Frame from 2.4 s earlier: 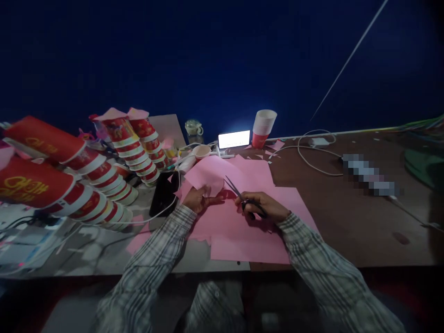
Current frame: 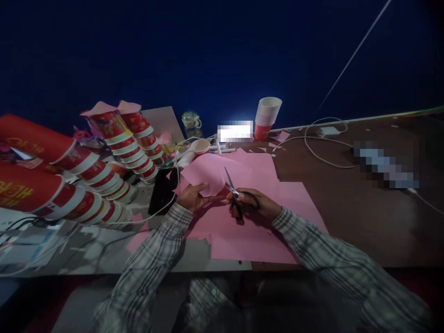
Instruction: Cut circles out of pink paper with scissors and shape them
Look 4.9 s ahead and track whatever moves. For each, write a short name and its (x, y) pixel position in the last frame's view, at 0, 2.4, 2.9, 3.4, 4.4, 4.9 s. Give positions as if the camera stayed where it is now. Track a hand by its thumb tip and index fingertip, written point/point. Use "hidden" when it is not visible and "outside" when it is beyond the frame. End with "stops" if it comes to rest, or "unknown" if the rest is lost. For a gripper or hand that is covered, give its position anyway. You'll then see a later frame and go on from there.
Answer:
pink paper sheet: (216, 173) (212, 166) (213, 166) (210, 170) (210, 179) (211, 180)
left hand: (209, 182)/(211, 178) (208, 174)/(202, 171) (206, 175)/(202, 174) (189, 167)/(193, 164) (197, 179)/(199, 174) (201, 179)/(202, 177)
right hand: (238, 193)/(230, 200) (224, 202)/(225, 196) (226, 202)/(223, 196) (229, 201)/(227, 195) (231, 205)/(230, 198) (232, 209)/(230, 203)

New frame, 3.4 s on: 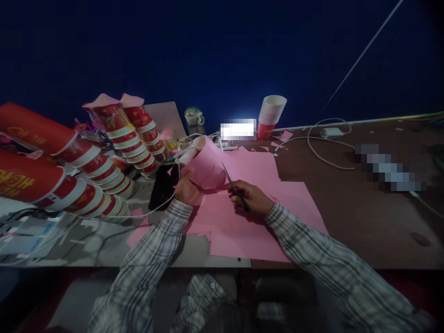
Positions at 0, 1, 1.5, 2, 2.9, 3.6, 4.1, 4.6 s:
black-handled scissors: (233, 187) (233, 190) (234, 193) (233, 194) (236, 196) (234, 185) (235, 187) (236, 189)
pink paper sheet: (212, 166) (211, 176) (213, 177) (215, 175) (219, 176) (222, 166) (220, 170) (218, 173)
left hand: (191, 164)/(195, 161) (199, 176)/(201, 171) (203, 176)/(204, 174) (206, 177)/(207, 175) (206, 180)/(208, 177) (215, 188)/(218, 172) unknown
right hand: (230, 199)/(229, 192) (232, 203)/(231, 196) (233, 206)/(231, 201) (233, 205)/(229, 201) (236, 209)/(235, 206) (230, 194)/(233, 191) (230, 194)/(230, 192) (237, 192)/(227, 197)

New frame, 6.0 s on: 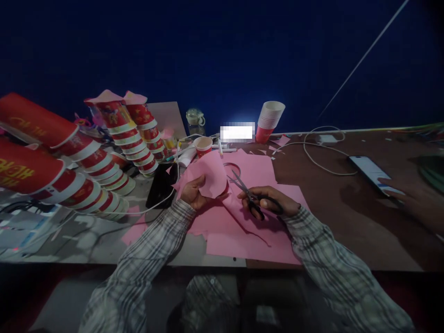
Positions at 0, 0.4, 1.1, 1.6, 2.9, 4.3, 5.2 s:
black-handled scissors: (250, 196) (253, 198) (249, 201) (243, 197) (238, 195) stops
pink paper sheet: (221, 188) (221, 187) (219, 188) (220, 184) (220, 183) (220, 182) (218, 179)
left hand: (205, 174)/(213, 171) (205, 176)/(214, 171) (203, 175)/(211, 170) (207, 176)/(217, 172) (211, 178)/(224, 176) (210, 178)/(223, 177) (205, 174)/(209, 172)
right hand: (261, 204)/(241, 199) (263, 208)/(242, 202) (259, 216)/(239, 207) (247, 208)/(232, 200) (237, 205)/(231, 199) (232, 208)/(228, 199) (232, 206)/(230, 196)

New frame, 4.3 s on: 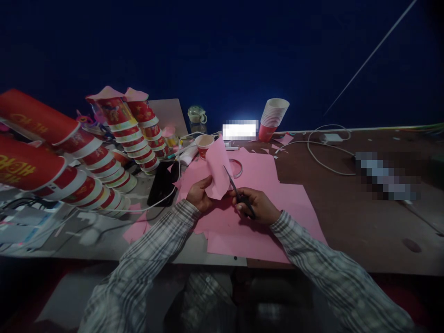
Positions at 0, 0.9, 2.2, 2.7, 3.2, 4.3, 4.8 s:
black-handled scissors: (238, 194) (238, 191) (303, 193) (274, 163) hidden (278, 164) (275, 166)
pink paper sheet: (221, 180) (219, 177) (240, 186) (241, 217) (248, 193) (251, 199) (243, 196)
left hand: (211, 176)/(224, 175) (206, 172)/(210, 170) (213, 176)/(218, 174) (220, 179)/(222, 180) (218, 182)/(216, 183) (222, 186)/(222, 180) (215, 179)/(224, 181)
right hand: (233, 207)/(229, 197) (233, 205)/(231, 195) (322, 206)/(282, 191) (281, 158)/(255, 162) unknown

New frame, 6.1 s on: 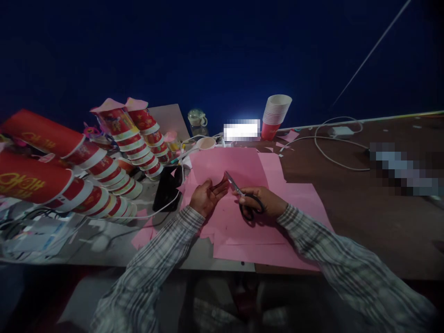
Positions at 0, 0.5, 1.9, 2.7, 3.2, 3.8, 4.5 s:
pink paper sheet: (236, 183) (237, 178) (241, 177) (233, 182) (231, 178) (232, 175) (236, 172)
left hand: (211, 178)/(216, 179) (212, 177)/(220, 178) (214, 178)/(213, 186) (219, 185)/(216, 183) (214, 179)/(217, 181) (219, 180)/(223, 181) (218, 180)/(220, 179)
right hand: (237, 199)/(231, 195) (238, 203)/(238, 204) (234, 203)/(236, 204) (233, 204)/(235, 207) (231, 206)/(233, 206) (233, 201)/(235, 205) (232, 205)/(232, 201)

